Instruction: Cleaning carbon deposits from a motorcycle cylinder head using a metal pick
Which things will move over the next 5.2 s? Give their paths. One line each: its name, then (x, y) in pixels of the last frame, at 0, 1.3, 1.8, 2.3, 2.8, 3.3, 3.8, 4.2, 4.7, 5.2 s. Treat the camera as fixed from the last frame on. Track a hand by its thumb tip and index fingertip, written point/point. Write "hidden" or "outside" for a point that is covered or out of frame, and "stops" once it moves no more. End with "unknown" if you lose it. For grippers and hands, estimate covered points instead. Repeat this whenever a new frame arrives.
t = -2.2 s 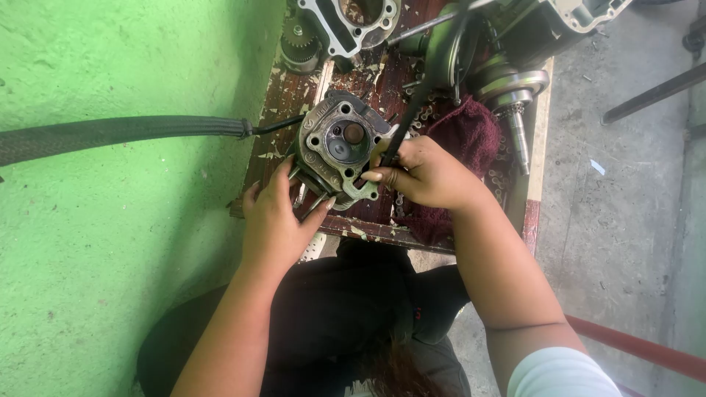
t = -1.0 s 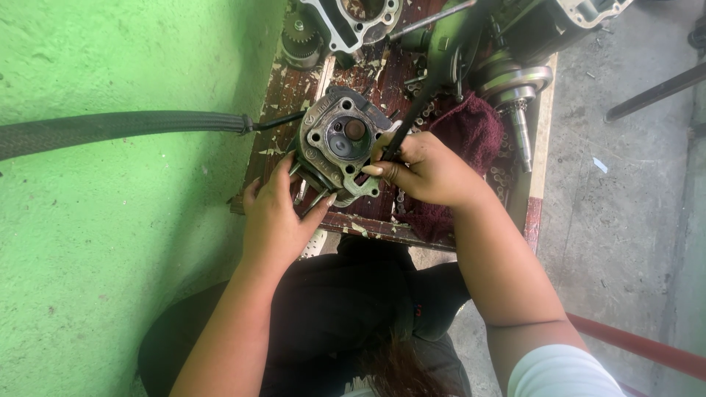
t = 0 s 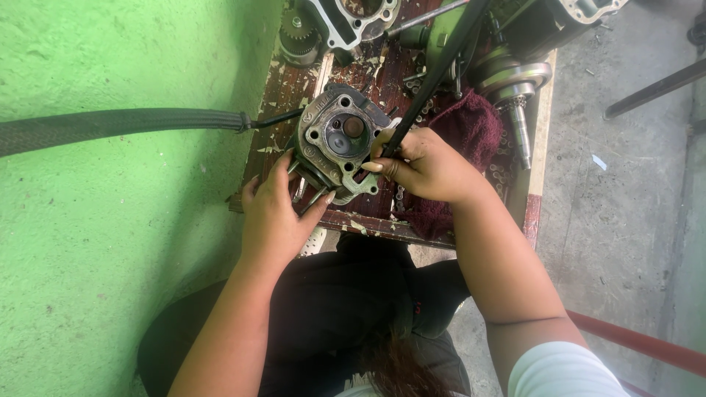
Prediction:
long black metal pick: (439, 71) (483, 49) (539, 90) (508, 102) (503, 90) (498, 83) (480, 77) (465, 77) (490, 80) (493, 82)
left hand: (329, 197)/(291, 157) (334, 205)/(294, 157) (333, 212)/(303, 161) (329, 207)/(298, 155) (332, 200)/(297, 151) (337, 196)/(300, 149) stops
right hand: (371, 165)/(378, 165) (394, 144)/(395, 144) (458, 126)/(453, 127) (442, 143)/(438, 147) (392, 163)/(395, 163) (392, 161)/(394, 162) (382, 169)/(386, 173) (377, 174)/(383, 174) (378, 174)/(383, 173) (379, 167)/(384, 167)

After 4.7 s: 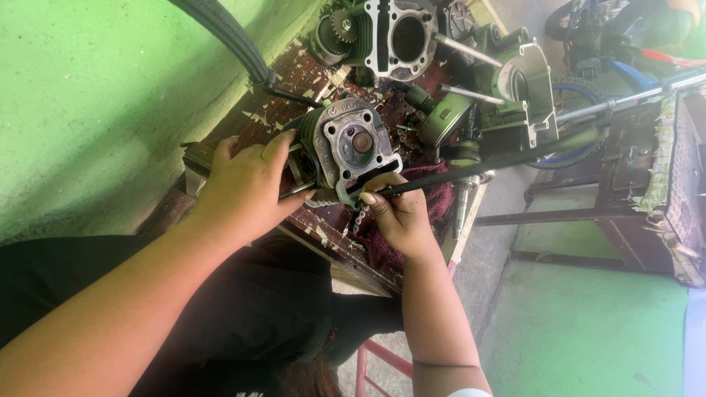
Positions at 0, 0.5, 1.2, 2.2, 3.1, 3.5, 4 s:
long black metal pick: (483, 167) (485, 169) (487, 159) (484, 153) (489, 145) (487, 141) (494, 158)
right hand: (363, 194)/(364, 194) (367, 188)/(367, 190) (361, 190)/(361, 191) (360, 187)/(359, 189) (372, 184)/(371, 186) (377, 185)/(376, 189) (378, 181)/(376, 182)

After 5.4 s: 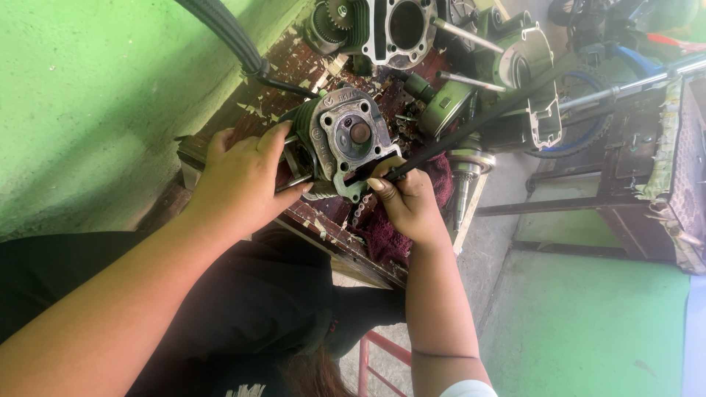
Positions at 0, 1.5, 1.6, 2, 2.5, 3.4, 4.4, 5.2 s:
long black metal pick: (474, 125) (483, 143) (485, 152) (495, 142) (474, 131) (442, 116) (471, 125) (457, 124)
right hand: (371, 180)/(371, 183) (371, 183)/(373, 188) (371, 183)/(371, 186) (390, 170)/(385, 175) (377, 175)/(374, 179) (376, 165)/(371, 176) (383, 165)/(375, 177) (378, 170)/(375, 181)

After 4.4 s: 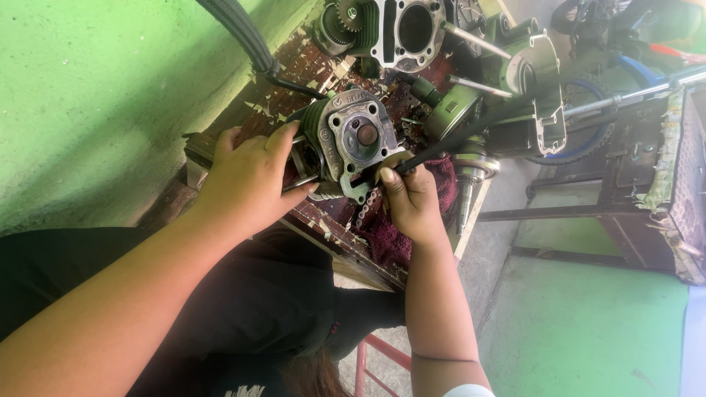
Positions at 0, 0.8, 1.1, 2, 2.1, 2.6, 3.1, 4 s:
long black metal pick: (474, 128) (461, 126) (495, 115) (491, 120) (499, 130) (490, 117) (494, 120) (493, 127)

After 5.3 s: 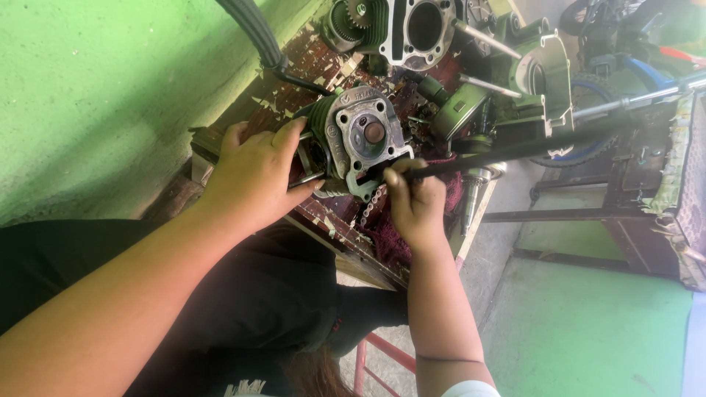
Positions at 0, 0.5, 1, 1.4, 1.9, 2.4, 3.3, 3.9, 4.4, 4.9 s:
long black metal pick: (507, 152) (509, 163) (507, 143) (509, 144) (506, 147) (509, 156) (505, 144) (504, 142) (559, 163) (515, 151)
right hand: (387, 172)/(388, 177) (386, 172)/(387, 176) (391, 172)/(391, 176) (392, 170)/(395, 173) (384, 178)/(387, 180) (388, 170)/(391, 172) (384, 172)/(386, 177) (381, 179)/(382, 184) (447, 159)/(436, 161) (390, 168)/(391, 174)

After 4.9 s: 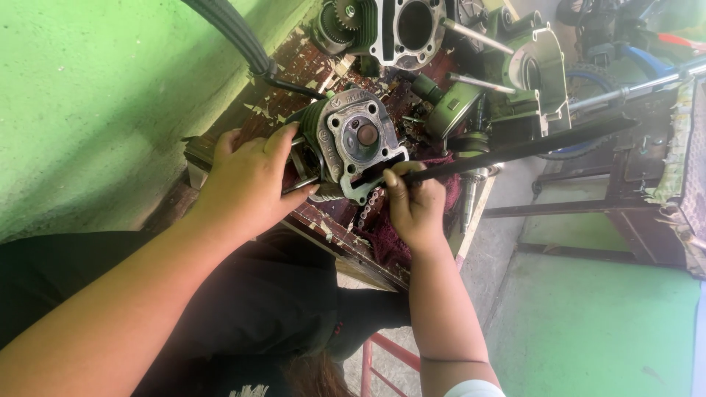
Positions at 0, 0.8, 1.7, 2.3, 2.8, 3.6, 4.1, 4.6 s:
long black metal pick: (510, 152) (510, 139) (501, 161) (496, 173) (498, 162) (513, 142) (514, 138) (513, 150)
right hand: (385, 172)/(387, 177) (395, 166)/(397, 170) (374, 185)/(377, 186) (372, 182)/(375, 183) (373, 178)/(378, 179) (399, 163)/(396, 168) (404, 158)/(404, 162) (393, 172)/(395, 176)

